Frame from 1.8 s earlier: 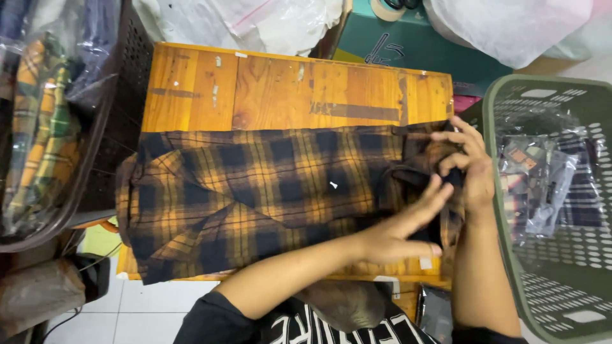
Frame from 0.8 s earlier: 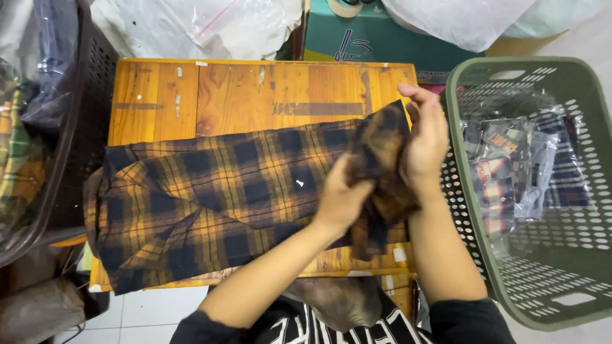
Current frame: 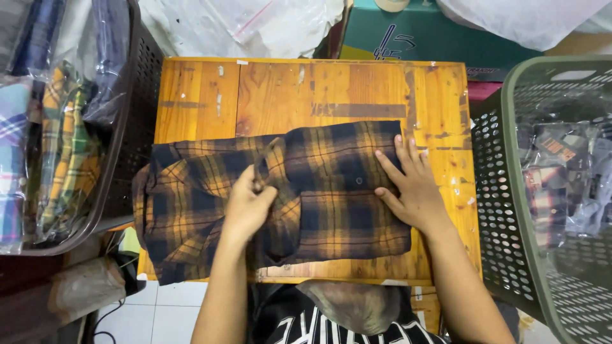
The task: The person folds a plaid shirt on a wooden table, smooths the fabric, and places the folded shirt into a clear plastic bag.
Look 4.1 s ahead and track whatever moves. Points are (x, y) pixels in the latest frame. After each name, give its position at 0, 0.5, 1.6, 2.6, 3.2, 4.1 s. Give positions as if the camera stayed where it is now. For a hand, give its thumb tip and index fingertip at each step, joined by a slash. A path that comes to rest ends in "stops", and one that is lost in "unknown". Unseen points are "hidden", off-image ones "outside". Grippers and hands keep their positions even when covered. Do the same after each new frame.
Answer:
left hand: (271, 193)/(274, 177) (339, 207)/(345, 174) (300, 145)/(281, 141) (305, 165)/(284, 140) (291, 177)/(301, 152) (283, 221)/(249, 191)
right hand: (374, 189)/(376, 154) (350, 206)/(354, 167) (370, 125)/(368, 112) (371, 218)/(376, 185) (428, 180)/(435, 165) (382, 192)/(419, 159)

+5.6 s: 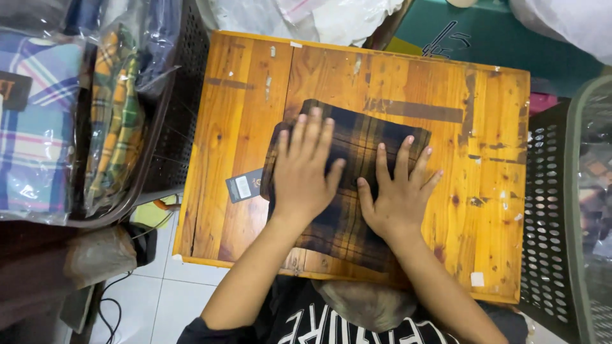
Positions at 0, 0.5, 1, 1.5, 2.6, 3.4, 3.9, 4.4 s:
navy and orange plaid shirt: (346, 182) (346, 182) (346, 182) (349, 189) (362, 189) stops
left hand: (340, 161)/(330, 120) (346, 166)/(337, 126) (314, 217)/(309, 182) (301, 221)/(287, 224) (289, 157)/(296, 160) (304, 176)/(296, 145) (325, 184)/(327, 149) (341, 195)/(354, 182)
right hand: (362, 180)/(381, 147) (362, 174)/(394, 146) (332, 237)/(338, 194) (297, 282)/(302, 226) (419, 172)/(439, 149) (371, 211)/(379, 186) (386, 196)/(390, 179) (390, 163)/(385, 155)

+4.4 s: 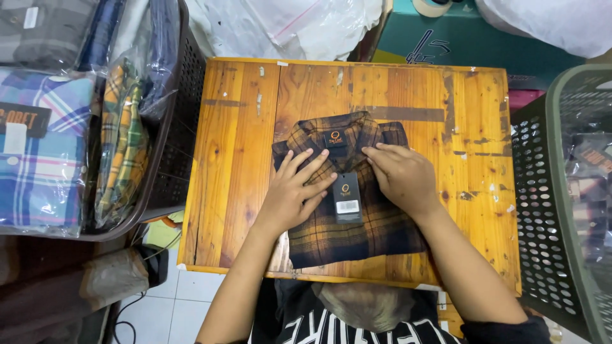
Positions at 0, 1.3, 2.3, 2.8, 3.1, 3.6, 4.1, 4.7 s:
left hand: (327, 192)/(338, 179) (331, 234)/(299, 193) (298, 267)/(295, 268) (291, 248)/(278, 236) (297, 259)/(281, 242) (288, 262)/(277, 265) (279, 234)/(259, 215) (309, 178)/(272, 145)
right hand: (371, 159)/(366, 152) (386, 215)/(386, 183) (418, 232)/(424, 231) (419, 215)/(424, 220) (316, 151)/(313, 137) (269, 140)/(281, 144) (322, 126)/(317, 109) (389, 155)/(389, 128)

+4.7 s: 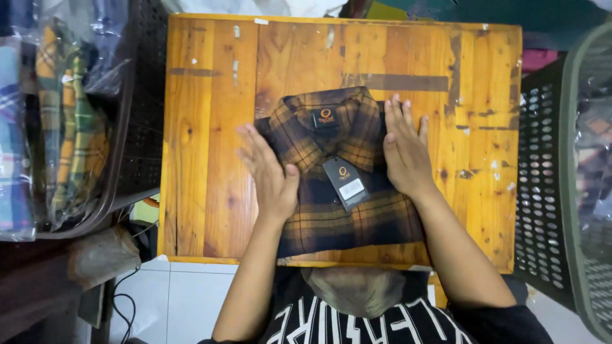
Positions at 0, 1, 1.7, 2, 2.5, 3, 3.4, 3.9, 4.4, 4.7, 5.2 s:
navy and orange plaid shirt: (339, 177) (335, 174) (347, 186) (346, 185) (357, 180) (355, 168) stops
clear plastic bag: hidden hidden hidden hidden hidden outside outside outside outside outside (405, 60)
left hand: (296, 166)/(252, 126) (291, 245)/(278, 222) (273, 209)/(263, 191) (281, 172)/(282, 156) (281, 142)/(285, 127) (234, 51)/(241, 46) (239, 51)/(247, 47) (239, 50)/(249, 47) (241, 50)/(250, 47) (242, 50)/(248, 49) (255, 43)/(264, 53)
right hand: (388, 135)/(387, 102) (412, 220)/(415, 216) (428, 209)/(435, 181) (413, 182)/(438, 157) (430, 122)/(452, 108) outside outside outside outside outside (356, 178)/(326, 157)

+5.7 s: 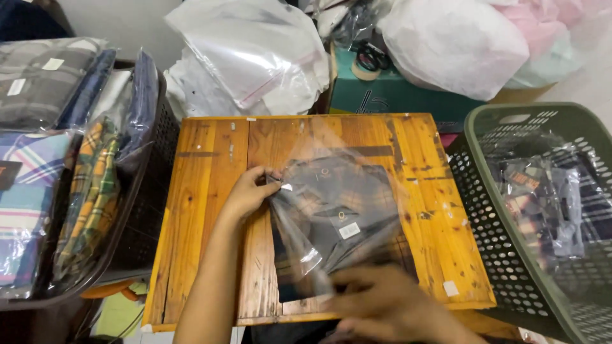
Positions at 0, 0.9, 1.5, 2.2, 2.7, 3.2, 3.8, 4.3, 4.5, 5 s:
navy and orange plaid shirt: (339, 229) (339, 229) (339, 229) (339, 229) (339, 229) (339, 229) (344, 225) (379, 245) (433, 270) (397, 282)
clear plastic bag: (335, 205) (320, 225) (305, 250) (339, 228) (313, 247) (265, 209) (244, 208) (232, 204) (246, 193) (253, 191)
left hand: (279, 185)/(280, 179) (241, 220)/(252, 201) (245, 235)/(260, 212) (258, 242)/(254, 245) (213, 226)/(214, 194) (300, 232)/(299, 208) (293, 252)/(292, 221) (275, 236)/(274, 231) (286, 235)/(290, 222) (294, 236)/(299, 224)
right hand: (343, 325)/(327, 306) (351, 206)/(337, 190) (357, 245)/(329, 244) (361, 193)/(352, 196) (357, 190)/(347, 188) (341, 194)/(340, 189) (367, 215)/(389, 204) (407, 224)/(409, 212) (454, 243)/(444, 218) (374, 225)/(358, 216)

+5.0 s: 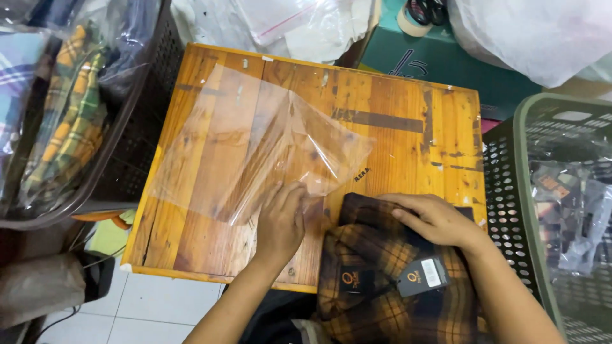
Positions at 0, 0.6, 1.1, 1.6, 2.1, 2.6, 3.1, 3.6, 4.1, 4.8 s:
navy and orange plaid shirt: (397, 269) (385, 264) (380, 258) (377, 244) (380, 238) (372, 226) (375, 212) (366, 211) stops
clear plastic bag: (260, 145) (274, 141) (277, 142) (276, 142) (274, 145) (275, 146) (271, 144) (275, 144) (273, 143) (278, 140)
left hand: (298, 204)/(306, 192) (308, 209)/(316, 194) (306, 212)/(322, 199) (300, 216)/(324, 202) (295, 221)/(322, 202) (294, 237)/(259, 208) (276, 231)/(265, 214) (277, 231)/(281, 228) (278, 233)/(281, 237) (287, 236)/(276, 207)
right hand: (390, 210)/(374, 196) (369, 196)/(379, 183) (375, 187)/(394, 176) (386, 167)/(406, 162) (400, 161)/(409, 157) (377, 194)/(391, 200) (341, 258)/(316, 242) (322, 242)/(303, 224) (312, 236)/(301, 221) (326, 252)/(334, 229)

